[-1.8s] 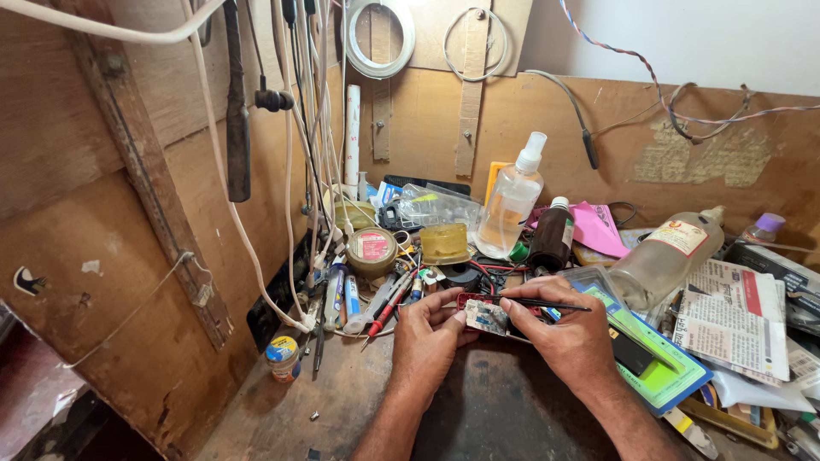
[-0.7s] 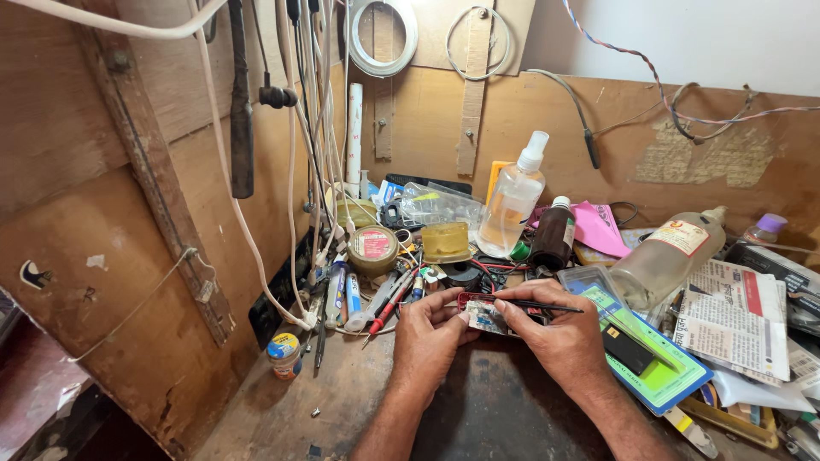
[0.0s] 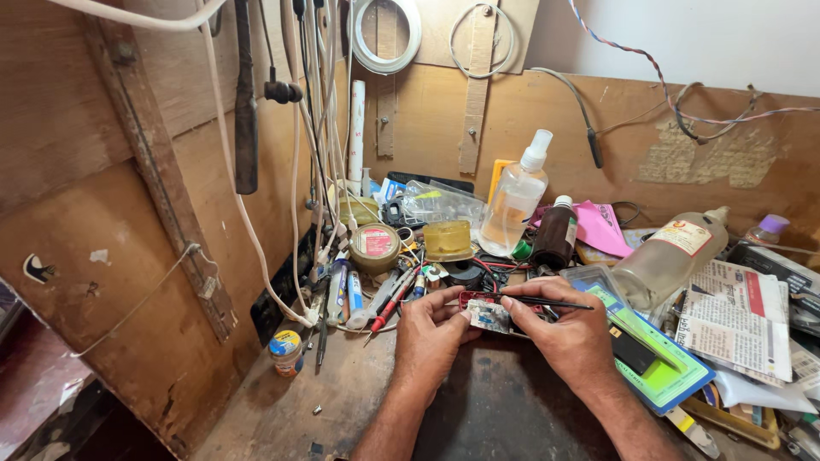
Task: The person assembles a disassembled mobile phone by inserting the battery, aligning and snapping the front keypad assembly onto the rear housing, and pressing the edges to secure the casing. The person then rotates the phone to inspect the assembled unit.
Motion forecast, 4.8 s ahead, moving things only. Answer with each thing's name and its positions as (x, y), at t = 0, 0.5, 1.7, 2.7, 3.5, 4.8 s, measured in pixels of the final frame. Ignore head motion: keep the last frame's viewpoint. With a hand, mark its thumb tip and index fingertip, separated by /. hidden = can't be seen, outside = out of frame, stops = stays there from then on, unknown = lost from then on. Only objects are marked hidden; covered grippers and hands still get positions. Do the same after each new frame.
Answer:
black tweezers: (543, 302) (540, 302) (563, 290) (545, 403) stops
right hand: (507, 306)/(508, 291) (506, 306)/(507, 293) (525, 286)/(520, 284) (506, 345)/(514, 305) (504, 333)/(499, 297) (501, 334)/(492, 299)

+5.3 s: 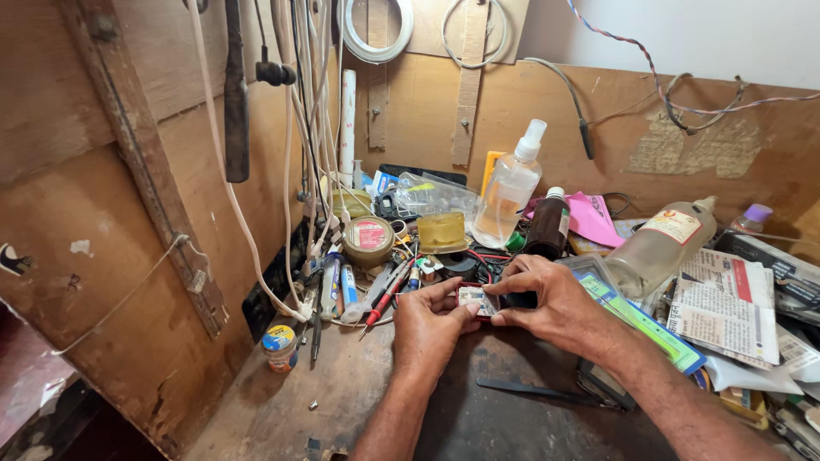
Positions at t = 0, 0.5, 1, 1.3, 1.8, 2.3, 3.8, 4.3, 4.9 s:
left hand: (476, 308)/(463, 277) (482, 317)/(461, 276) (489, 315)/(472, 276) (485, 319)/(472, 279) (477, 301)/(477, 293) (477, 303)/(476, 292) (476, 305)/(475, 296) (478, 302)/(476, 294) (458, 292)/(457, 284)
right hand: (495, 326)/(486, 293) (498, 322)/(487, 290) (506, 322)/(493, 291) (502, 326)/(491, 294) (498, 332)/(485, 296) (498, 334)/(484, 298) (483, 308)/(486, 296) (486, 319)/(493, 301) (532, 254)/(533, 242)

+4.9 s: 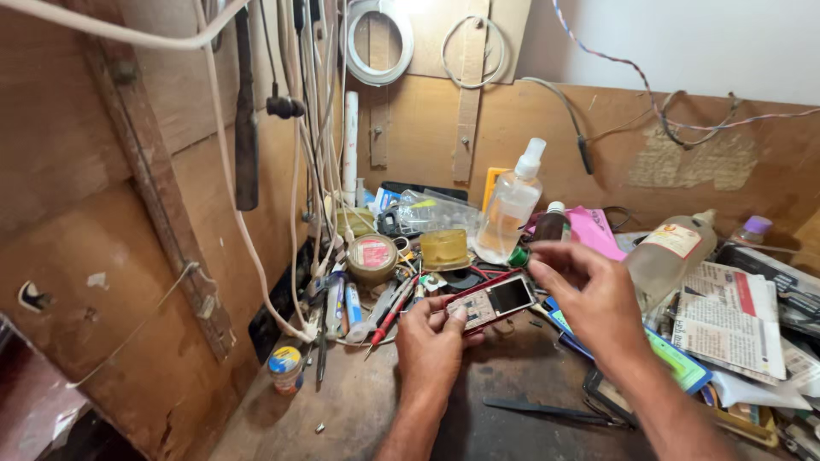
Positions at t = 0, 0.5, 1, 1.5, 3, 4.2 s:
left hand: (461, 308)/(460, 299) (485, 325)/(485, 306) (480, 325)/(482, 307) (478, 323)/(484, 306) (478, 326)/(486, 304) (476, 333)/(486, 309)
right hand: (534, 269)/(535, 256) (519, 299)/(516, 287) (526, 297)/(517, 283) (528, 292)/(529, 281) (547, 281)/(536, 279) (533, 293)/(526, 294)

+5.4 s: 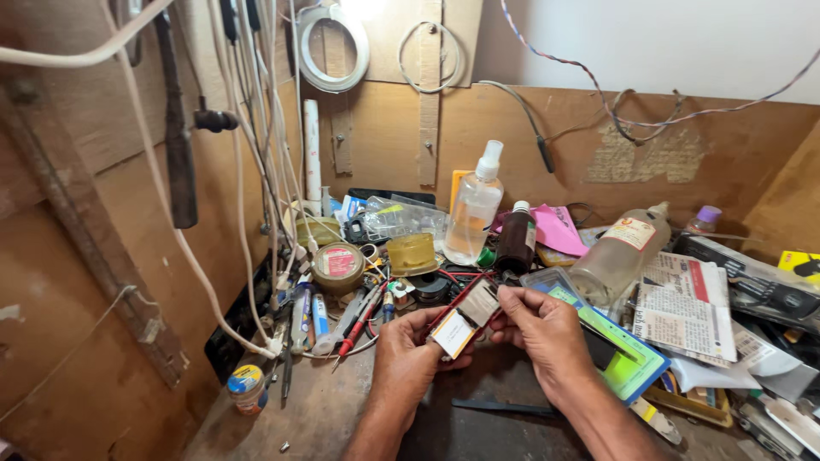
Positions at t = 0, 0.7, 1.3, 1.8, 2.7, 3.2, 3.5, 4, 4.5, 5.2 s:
left hand: (453, 333)/(457, 310) (456, 331)/(459, 313) (454, 333)/(461, 312) (457, 332)/(462, 311) (458, 334)/(462, 313) (452, 324)/(450, 311) (449, 329)/(453, 310) (453, 328)/(454, 312) (452, 330)/(456, 312) (418, 296)/(464, 317)
right hand: (504, 292)/(490, 300) (472, 315)/(471, 312) (472, 313)/(471, 314) (484, 299)/(481, 303) (488, 289)/(480, 297) (445, 371)/(459, 311) (448, 361)/(464, 289) (483, 309)/(490, 286) (480, 297)/(494, 269) (495, 302)/(498, 282)

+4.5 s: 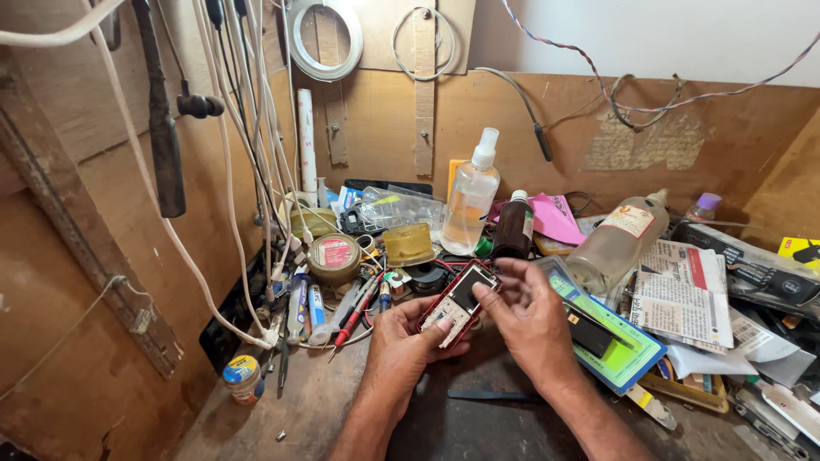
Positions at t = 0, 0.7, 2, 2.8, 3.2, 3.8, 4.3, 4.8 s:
red mobile phone with exposed circuit board: (460, 305) (472, 307) (465, 288) (453, 304) (455, 302) (456, 302) (450, 306) (436, 296)
left hand: (450, 320)/(454, 302) (416, 286)/(462, 307) (457, 315)/(452, 303) (456, 323)/(452, 308) (438, 302)/(448, 305) (438, 305)/(452, 309) (457, 323)/(449, 297) (443, 312)/(433, 299)
right hand: (477, 287)/(492, 259) (493, 291)/(496, 273) (472, 309)/(466, 305) (466, 320)/(467, 324) (471, 321)/(465, 319) (470, 321)/(466, 320) stops

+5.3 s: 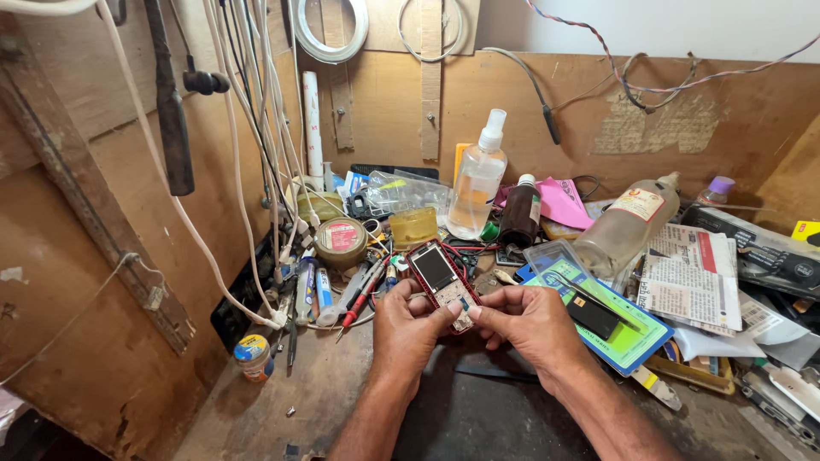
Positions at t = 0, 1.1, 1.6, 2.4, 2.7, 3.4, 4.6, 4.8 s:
red mobile phone with exposed circuit board: (443, 284) (454, 296) (457, 295) (438, 294) (445, 298) (460, 311) (471, 316) (470, 316)
black tweezers: (505, 374) (505, 374) (501, 374) (497, 374) (508, 359) (546, 380) stops
blue and green blister pack with black battery: (596, 310) (596, 310) (596, 310) (596, 310) (596, 310) (583, 308) (587, 308) (583, 293)
left hand: (456, 306)/(445, 287) (463, 317)/(441, 260) (461, 312)/(441, 264) (438, 297)/(407, 263) (445, 301)/(414, 266) (450, 310)/(431, 272) (452, 312)/(441, 274) (451, 313)/(439, 275)
right hand: (474, 312)/(470, 311) (458, 297)/(473, 275) (448, 299)/(467, 279) (502, 382)/(504, 363) (515, 370)/(522, 358) (614, 313)/(623, 309) (600, 364)/(611, 347) (602, 342)/(620, 333)

